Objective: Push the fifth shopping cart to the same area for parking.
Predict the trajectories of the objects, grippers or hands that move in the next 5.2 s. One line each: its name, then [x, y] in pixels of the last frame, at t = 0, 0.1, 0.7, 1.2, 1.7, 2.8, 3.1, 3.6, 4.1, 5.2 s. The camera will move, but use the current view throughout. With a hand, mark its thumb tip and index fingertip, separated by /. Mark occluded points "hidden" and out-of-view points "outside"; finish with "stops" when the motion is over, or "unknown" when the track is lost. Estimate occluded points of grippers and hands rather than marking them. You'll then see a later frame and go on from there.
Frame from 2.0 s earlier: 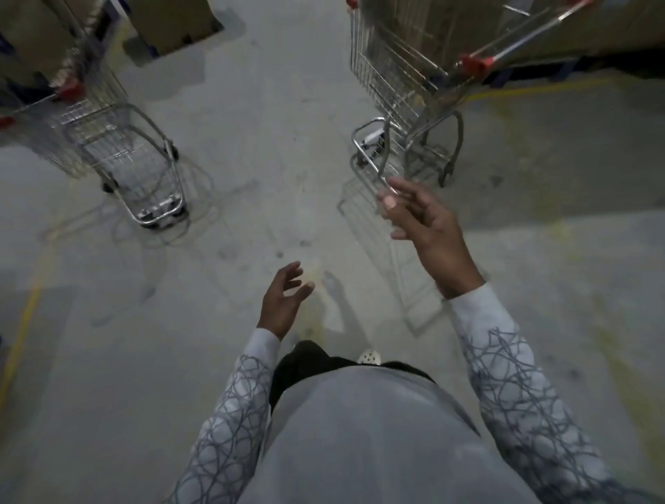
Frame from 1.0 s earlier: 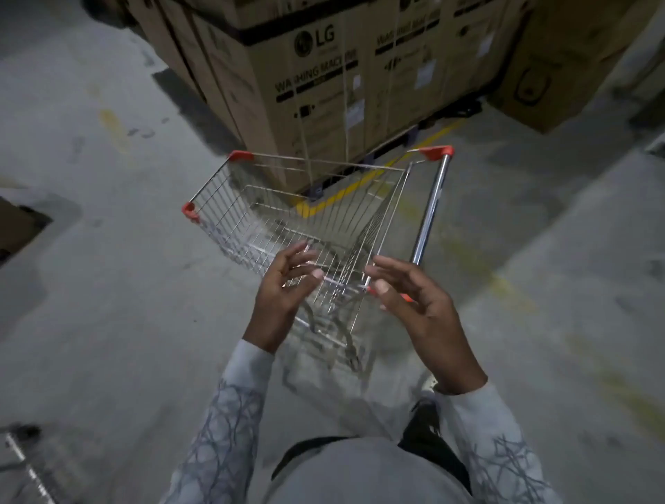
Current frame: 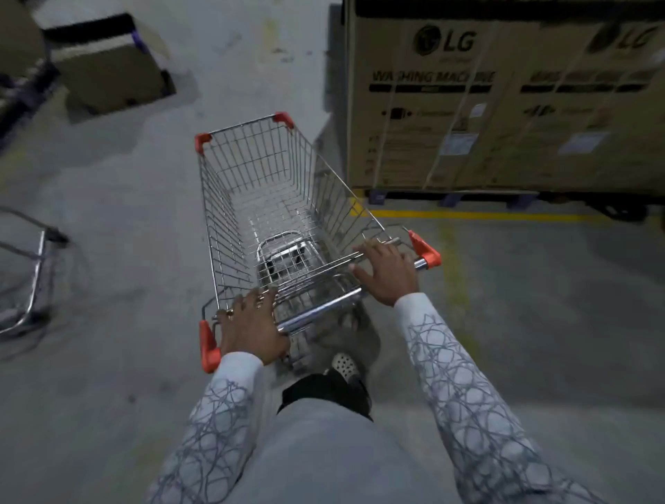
wire shopping cart with red corners: [286, 234] [288, 234] [301, 209] [312, 207] [263, 215] [109, 246] [51, 250] outside outside outside
left hand: [295, 333]/[275, 285] [300, 327]/[282, 284] [378, 281]/[340, 240] [435, 248]/[387, 223] [400, 222]/[351, 209] [212, 176]/[161, 194] [146, 174]/[97, 192] [35, 205]/outside outside outside
right hand: [354, 265]/[355, 253] [364, 260]/[362, 253] [410, 204]/[402, 200] [440, 170]/[428, 170] [383, 161]/[367, 161] [173, 132]/[161, 141] [104, 133]/[96, 144] outside outside outside

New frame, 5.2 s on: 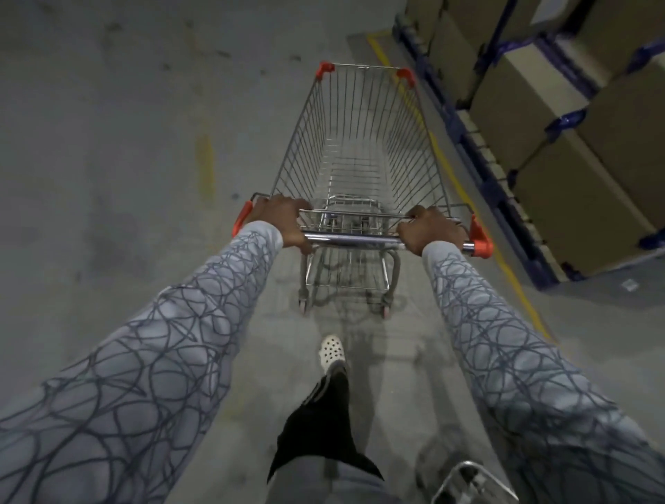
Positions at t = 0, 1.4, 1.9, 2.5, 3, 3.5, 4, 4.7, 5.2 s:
wire shopping cart with red corners: [359, 175] outside outside outside outside outside outside outside outside
left hand: [314, 253]/[313, 209] outside outside outside outside outside outside outside outside
right hand: [403, 223]/[410, 218] outside outside outside outside outside outside outside outside

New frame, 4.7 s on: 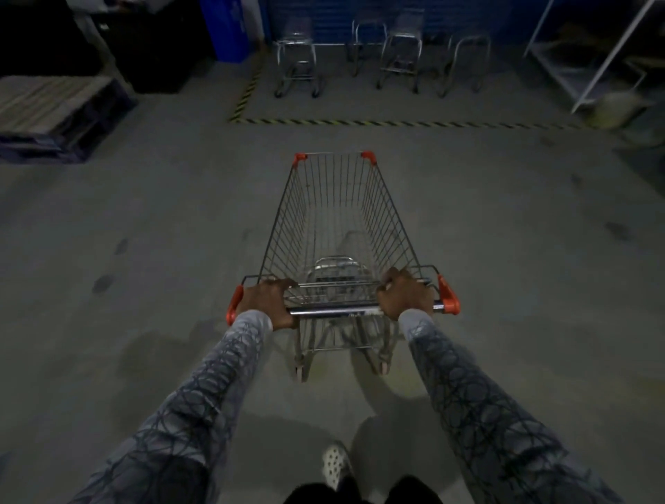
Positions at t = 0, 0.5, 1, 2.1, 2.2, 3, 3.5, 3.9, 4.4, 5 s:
wire shopping cart with red corners: [337, 247] [348, 175] [354, 124] [431, 54] [438, 49] [490, 22] [527, 13] [551, 6] outside outside
left hand: [301, 322]/[297, 284] [318, 199]/[316, 179] [331, 130]/[331, 117] [400, 42]/[405, 37] [410, 35]/[415, 30] [469, 7]/[470, 9] outside/[506, 2] outside outside outside
right hand: [382, 287]/[387, 282] [377, 185]/[384, 184] [378, 121]/[384, 123] [434, 40]/[440, 47] [443, 36]/[448, 42] [496, 10]/[500, 15] [534, 0]/[537, 5] outside outside outside

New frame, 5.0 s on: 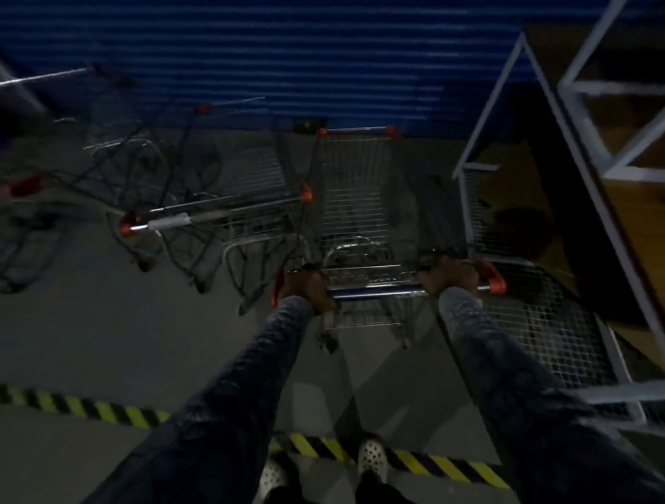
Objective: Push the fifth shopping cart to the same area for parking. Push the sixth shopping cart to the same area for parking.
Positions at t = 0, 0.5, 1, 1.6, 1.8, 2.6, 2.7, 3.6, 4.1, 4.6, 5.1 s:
wire shopping cart with red corners: [364, 229] [328, 220] [298, 221] [271, 241] [271, 241] hidden hidden hidden hidden hidden hidden
left hand: [341, 304]/[327, 284] [295, 295]/[282, 284] [240, 309]/[206, 262] [80, 407]/[67, 369] outside outside outside unknown
right hand: [416, 271]/[423, 271] [368, 253]/[371, 250] [313, 259]/[322, 254] [101, 361]/[121, 329] outside outside outside unknown

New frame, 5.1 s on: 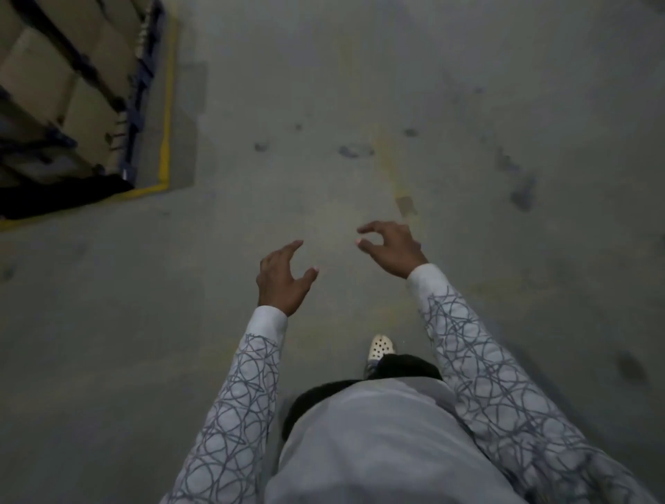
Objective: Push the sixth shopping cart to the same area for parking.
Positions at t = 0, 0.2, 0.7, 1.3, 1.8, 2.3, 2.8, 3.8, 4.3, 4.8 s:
left hand: [315, 268]/[299, 242] [286, 201]/[270, 184] [264, 37]/[260, 40] outside outside outside outside outside outside outside
right hand: [357, 241]/[359, 232] [340, 152]/[339, 153] [321, 79]/[321, 79] outside outside outside outside outside outside outside

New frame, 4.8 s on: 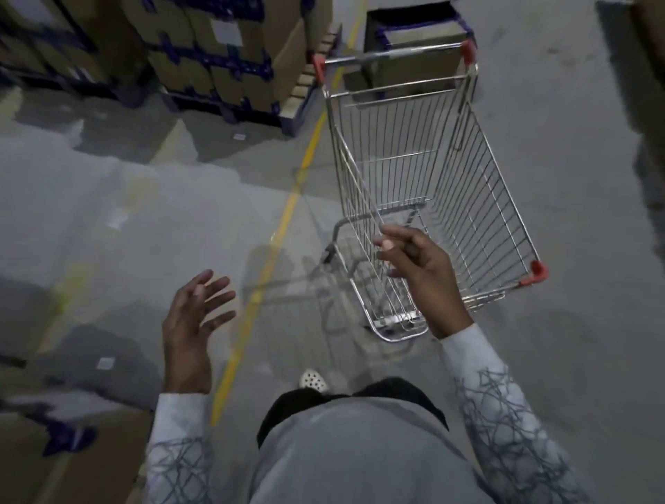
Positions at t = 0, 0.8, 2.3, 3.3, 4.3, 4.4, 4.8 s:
wire shopping cart with labeled handle: [421, 192] [421, 192] [422, 267] [462, 332] outside outside outside
left hand: [204, 282]/[210, 271] [255, 9]/[264, 12] [423, 41]/[430, 63] [515, 112]/[520, 132] outside outside outside
right hand: [385, 246]/[383, 231] [336, 34]/[340, 32] [369, 65]/[363, 87] [450, 106]/[434, 131] outside outside outside

